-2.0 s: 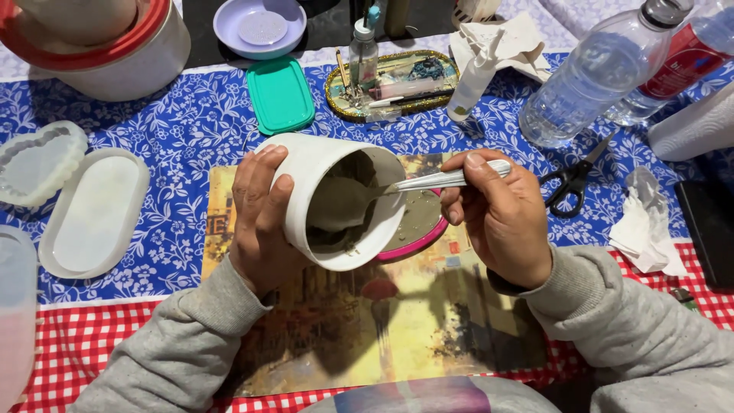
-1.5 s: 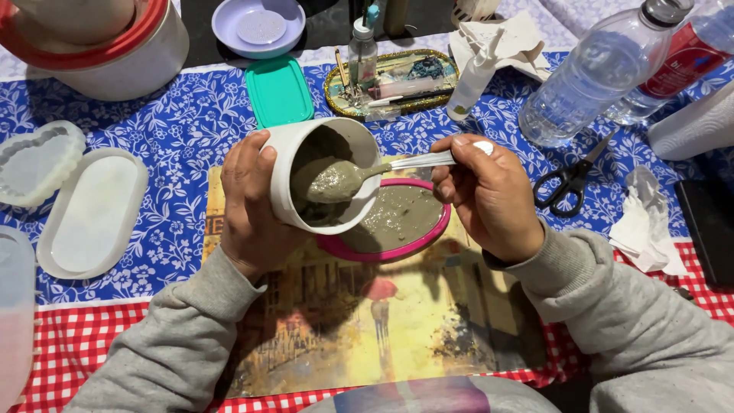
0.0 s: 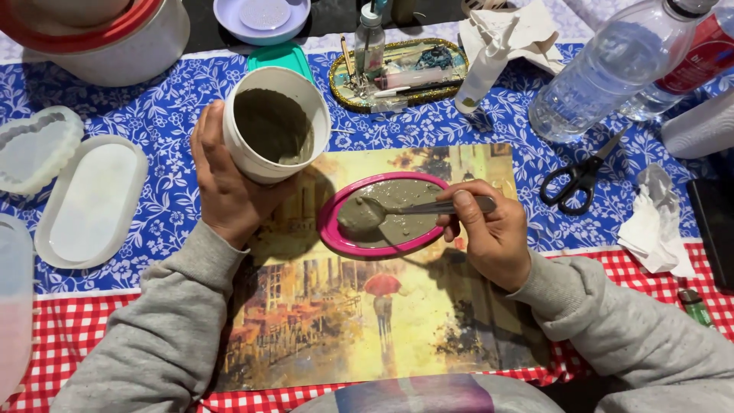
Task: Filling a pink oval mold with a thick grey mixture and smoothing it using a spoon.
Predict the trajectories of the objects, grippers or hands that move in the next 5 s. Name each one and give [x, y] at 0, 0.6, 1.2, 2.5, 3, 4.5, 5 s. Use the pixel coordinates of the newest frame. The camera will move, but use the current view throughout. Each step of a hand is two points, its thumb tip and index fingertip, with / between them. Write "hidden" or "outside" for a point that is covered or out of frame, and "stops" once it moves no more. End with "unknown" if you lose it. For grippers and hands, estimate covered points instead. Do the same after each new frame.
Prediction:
white plastic cup: [275, 126] [262, 127] [259, 134] stops
metal spoon: [413, 209] [413, 211] [417, 211] [415, 195] [411, 196] [430, 184] [438, 178]
left hand: [302, 170]/[217, 107] [303, 172]/[211, 110] [297, 244]/[270, 240] [338, 258]/[323, 213] stops
right hand: [461, 198]/[441, 201] [464, 198]/[446, 199] [456, 197]/[440, 201] [456, 172]/[440, 179] [449, 171]/[433, 182] [477, 148]/[466, 161] [485, 144]/[474, 155]

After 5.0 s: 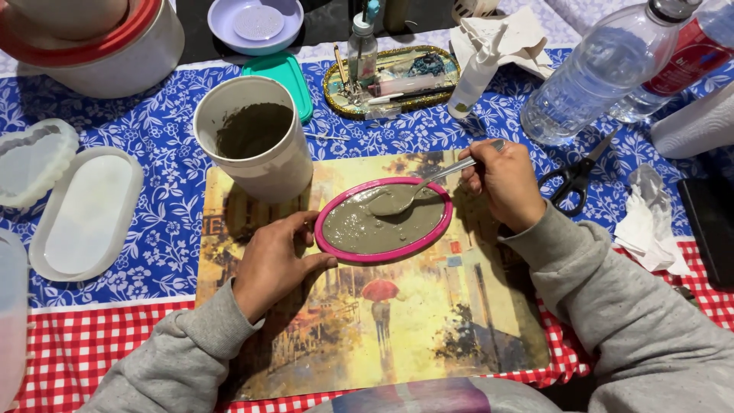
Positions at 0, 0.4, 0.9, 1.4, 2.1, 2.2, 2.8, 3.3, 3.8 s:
metal spoon: [431, 179] [412, 185] [404, 188] [414, 192] [407, 194] [410, 189] [403, 196] [413, 198] [421, 202]
right hand: [476, 144]/[465, 155] [450, 156]/[440, 167] [446, 161]/[436, 174] [453, 160]/[441, 173] [448, 162]/[435, 177] [451, 158]/[437, 174] [447, 163]/[432, 177] [453, 159]/[439, 175] [456, 158]/[445, 175]

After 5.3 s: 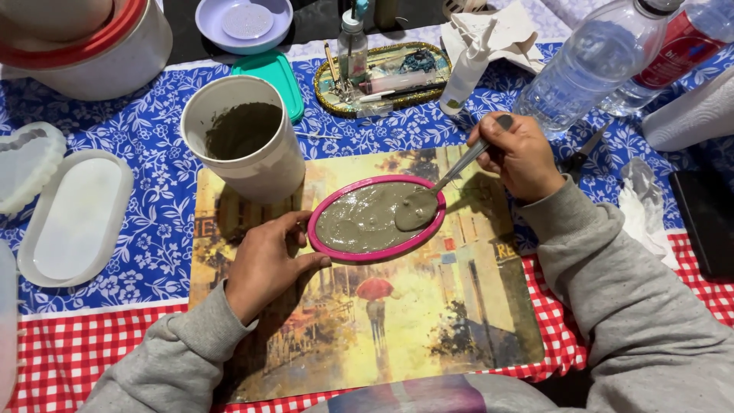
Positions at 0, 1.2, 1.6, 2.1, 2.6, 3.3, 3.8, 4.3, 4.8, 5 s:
metal spoon: [452, 173] [403, 190] [407, 180] [432, 182] [451, 161] [469, 148] [481, 147] [470, 150] [486, 154] [488, 154]
right hand: [486, 119]/[478, 141] [446, 154]/[431, 169] [448, 150]/[432, 162] [471, 130]/[461, 149] [492, 116]/[483, 134] [520, 97]/[506, 120] [531, 93]/[512, 119] [517, 101]/[498, 125] [523, 101]/[509, 127] [526, 99]/[511, 126]

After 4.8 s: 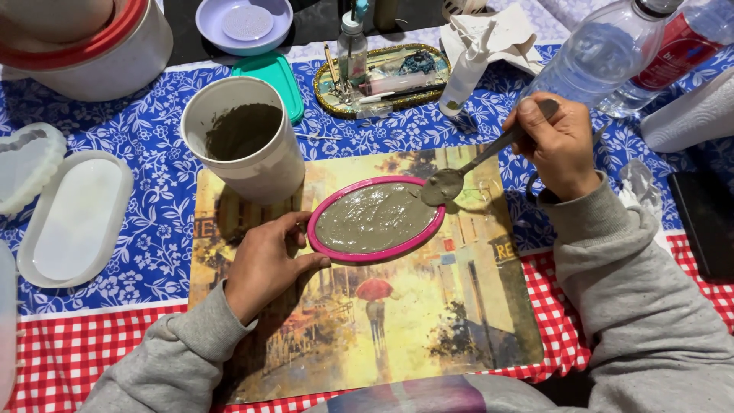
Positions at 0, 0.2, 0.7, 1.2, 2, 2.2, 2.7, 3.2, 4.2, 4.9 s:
metal spoon: [486, 154] [488, 154] [468, 152] [437, 173] [283, 81] [274, 119] [276, 99] stops
left hand: [328, 261]/[312, 217] [329, 261]/[312, 217] [328, 261]/[311, 217] [328, 261]/[310, 216] [328, 264]/[313, 222] [320, 261]/[299, 238] [297, 225]/[309, 230] [297, 226]/[312, 219] [302, 233]/[315, 228] [303, 235]/[315, 232]
right hand: [524, 101]/[510, 127] [527, 99]/[513, 125] [517, 101]/[501, 126] [483, 126]/[471, 144] [321, 11]/[311, 37] [249, 74]/[266, 82] [458, 164]/[457, 175] [448, 203]/[450, 214] [448, 207]/[447, 215] [448, 209]/[445, 215]

